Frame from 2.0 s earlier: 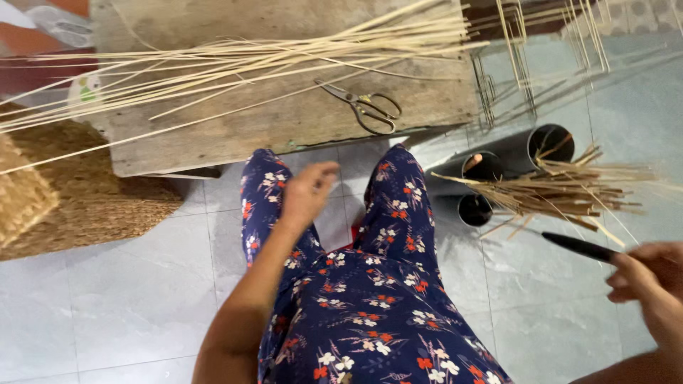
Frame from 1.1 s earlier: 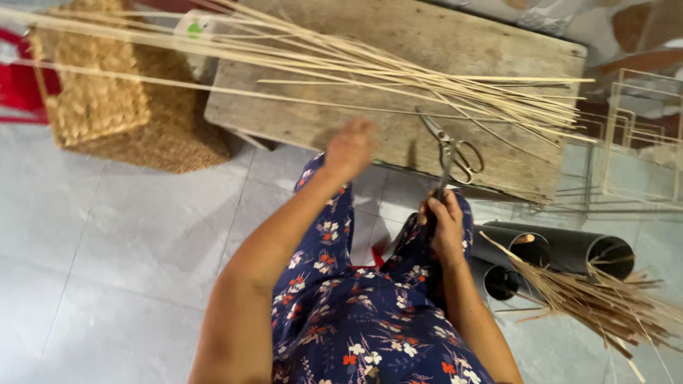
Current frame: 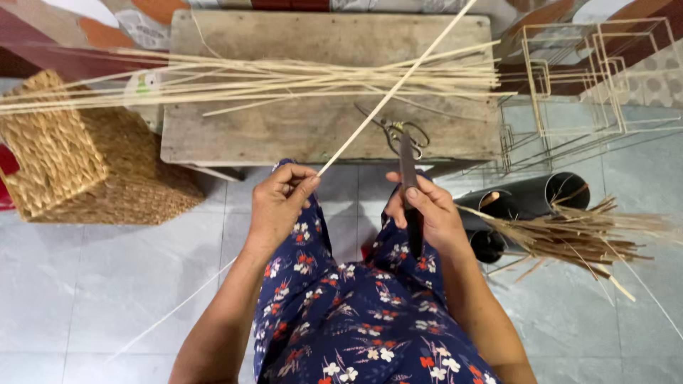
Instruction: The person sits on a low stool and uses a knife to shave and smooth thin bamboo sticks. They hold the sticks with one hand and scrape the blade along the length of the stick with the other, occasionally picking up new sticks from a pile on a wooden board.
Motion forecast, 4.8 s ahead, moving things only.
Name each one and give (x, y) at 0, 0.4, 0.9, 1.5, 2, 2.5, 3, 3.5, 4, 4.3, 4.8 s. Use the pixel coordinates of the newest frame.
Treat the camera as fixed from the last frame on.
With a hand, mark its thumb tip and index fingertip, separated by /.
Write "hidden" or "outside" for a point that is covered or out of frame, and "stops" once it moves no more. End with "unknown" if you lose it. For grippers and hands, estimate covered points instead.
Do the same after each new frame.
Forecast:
black-handled knife: (410, 194) (376, 206) (384, 189) (381, 205) (400, 197) (441, 181) (422, 191) (459, 175) (513, 148) (418, 189) (420, 181)
long thin bamboo stick: (315, 179) (326, 206) (336, 181) (345, 184) (353, 191) (337, 202) (326, 215) (298, 227) (274, 213) (306, 180) (331, 186)
left hand: (315, 181)/(315, 177) (317, 215)/(319, 207) (328, 188)/(331, 181) (334, 199)/(338, 196) (319, 217)/(328, 208) (276, 238)/(286, 227) (315, 224)/(326, 219) (284, 238)/(295, 232) (272, 223)/(280, 216) (307, 184)/(316, 176) (333, 190)/(345, 183)
right hand: (410, 192)/(392, 177) (371, 203)/(358, 167) (381, 184)/(363, 160) (378, 201)/(356, 166) (396, 189)/(378, 167) (440, 174)/(425, 147) (419, 180)/(405, 160) (460, 165)/(439, 144) (514, 130)/(506, 102) (413, 180)/(397, 137) (418, 169)/(404, 149)

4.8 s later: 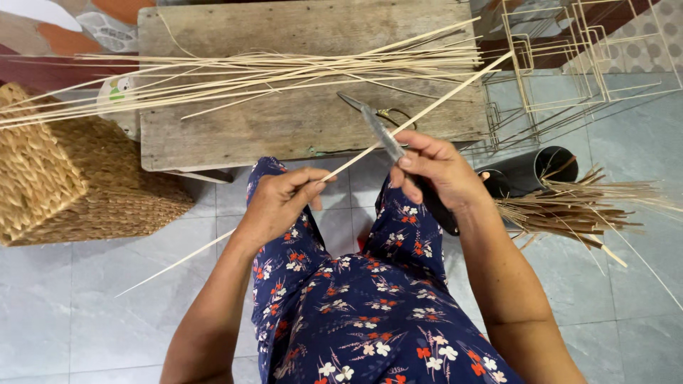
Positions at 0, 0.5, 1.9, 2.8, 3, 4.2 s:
black-handled knife: (408, 169) (490, 136) (368, 183) (374, 189) (396, 172) (421, 161)
long thin bamboo stick: (318, 182) (289, 188) (335, 148) (402, 115) (397, 125) (357, 149)
left hand: (321, 186)/(332, 177) (292, 188)/(301, 183) (331, 156)/(336, 146) (300, 200)/(305, 192) (280, 213)/(285, 205) (247, 214)/(256, 208)
right hand: (405, 157)/(389, 138) (492, 117)/(479, 85) (365, 170)/(350, 162) (368, 174)/(353, 155) (391, 161)/(377, 138) (418, 144)/(408, 120)

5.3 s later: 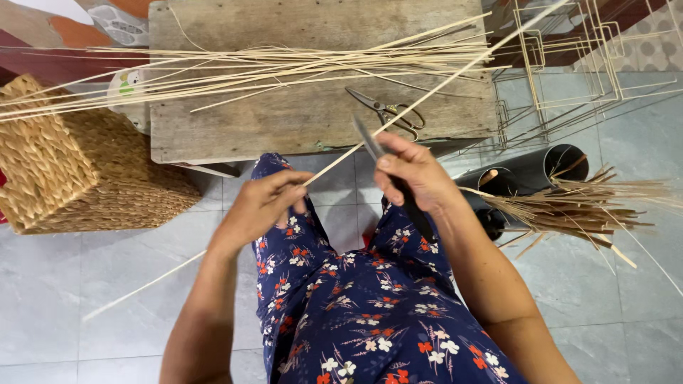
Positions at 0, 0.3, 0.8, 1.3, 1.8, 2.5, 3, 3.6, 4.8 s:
black-handled knife: (391, 176) (409, 168) (417, 160) (441, 149) (490, 128) (396, 184) (382, 180) (379, 185) (400, 170)
long thin bamboo stick: (331, 166) (329, 171) (311, 179) (305, 186) (283, 195) (299, 174) (329, 168) (322, 182) (330, 178)
left hand: (300, 190)/(310, 180) (302, 192)/(313, 185) (285, 204)/(291, 191) (273, 208)/(281, 199) (233, 226)/(241, 218) (292, 182)/(307, 187) (328, 175)/(335, 176) (328, 182)/(337, 181) (308, 196)/(320, 194)
right hand: (384, 159)/(372, 140) (401, 150)/(389, 130) (409, 141)/(395, 119) (433, 130)/(421, 108) (487, 106)/(477, 81) (383, 172)/(363, 139) (371, 167)/(352, 140) (365, 174)/(348, 156) (389, 156)/(376, 140)

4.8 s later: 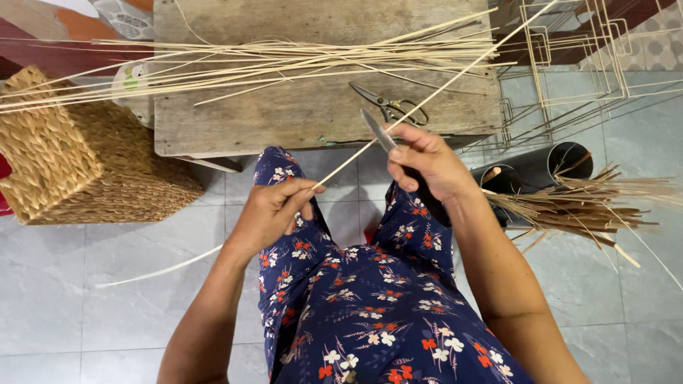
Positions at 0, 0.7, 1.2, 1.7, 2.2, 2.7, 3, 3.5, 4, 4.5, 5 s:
black-handled knife: (403, 165) (421, 154) (460, 134) (473, 134) (401, 179) (344, 204) (346, 216) (344, 209) (348, 199) (353, 185) (359, 187)
long thin bamboo stick: (333, 173) (309, 191) (257, 215) (255, 208) (226, 72) (61, 24) outside outside (183, 111) (322, 126) (348, 128)
left hand: (310, 191)/(322, 188) (287, 208)/(299, 202) (253, 220)/(266, 211) (244, 219)/(257, 211) (227, 82)/(231, 68) outside outside outside outside (290, 153)/(292, 151) (301, 174)/(302, 161)
right hand: (393, 151)/(380, 135) (411, 143)/(399, 123) (453, 114)/(443, 97) (467, 104)/(461, 91) (382, 155)/(373, 151) (327, 202)/(297, 179) (334, 225)/(300, 196) (331, 220)/(301, 193) (328, 199)/(302, 176) (338, 177)/(324, 136) (343, 180)/(328, 150)

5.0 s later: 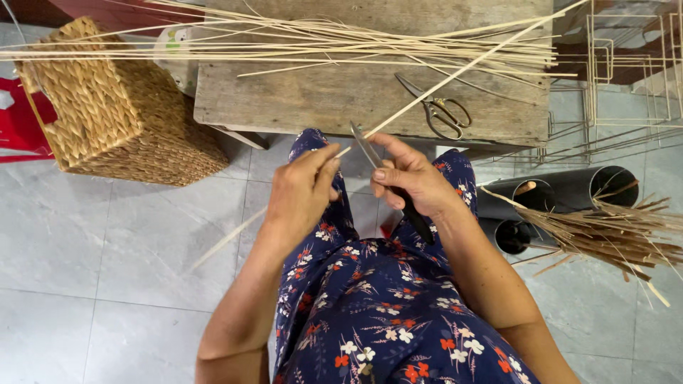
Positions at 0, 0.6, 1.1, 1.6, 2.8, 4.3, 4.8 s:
black-handled knife: (391, 181) (392, 184) (414, 168) (420, 173) (418, 171) (463, 152) (451, 156)
long thin bamboo stick: (390, 119) (383, 141) (376, 151) (378, 158) (363, 166) (371, 155) (360, 161)
left hand: (336, 161)/(338, 147) (339, 183)/(347, 176) (314, 208)/(319, 199) (330, 200)/(339, 195) (347, 185)/(356, 175) (341, 174)/(349, 172) (365, 160)/(374, 158)
right hand: (376, 172)/(364, 139) (370, 179)/(357, 156) (399, 157)/(389, 136) (405, 165)/(394, 145) (401, 161)/(392, 135) (450, 135)/(444, 113) (438, 142)/(429, 122)

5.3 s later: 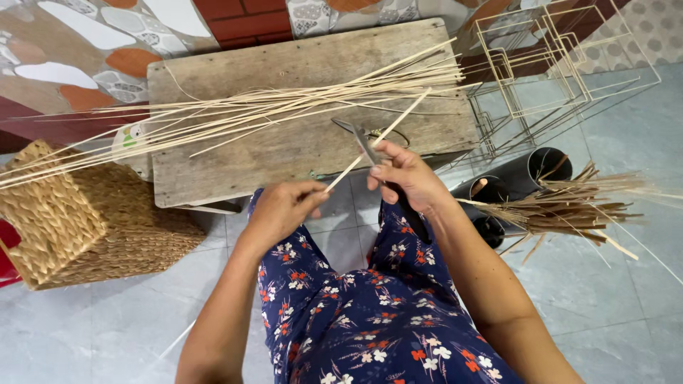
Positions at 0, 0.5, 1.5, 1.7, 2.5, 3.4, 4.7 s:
black-handled knife: (388, 183) (429, 162) (463, 173) (492, 155) (379, 211) (375, 207) (392, 174)
long thin bamboo stick: (293, 219) (274, 216) (306, 176) (270, 170) (258, 60) (289, 40) (253, 65)
bundle of thin bamboo sticks: (261, 111) (261, 111) (261, 111) (261, 111) (261, 111) (261, 111) (273, 120)
left hand: (326, 196)/(330, 190) (312, 194)/(317, 189) (305, 186)/(304, 179) (270, 180)/(272, 172) (280, 68)/(289, 65) (302, 51)/(309, 47) (324, 125)/(325, 113)
right hand: (375, 167)/(368, 151) (420, 145)/(414, 128) (463, 140)/(453, 113) (504, 126)/(495, 107) (364, 195)/(352, 187) (362, 193)/(347, 188) (379, 173)/(381, 156)

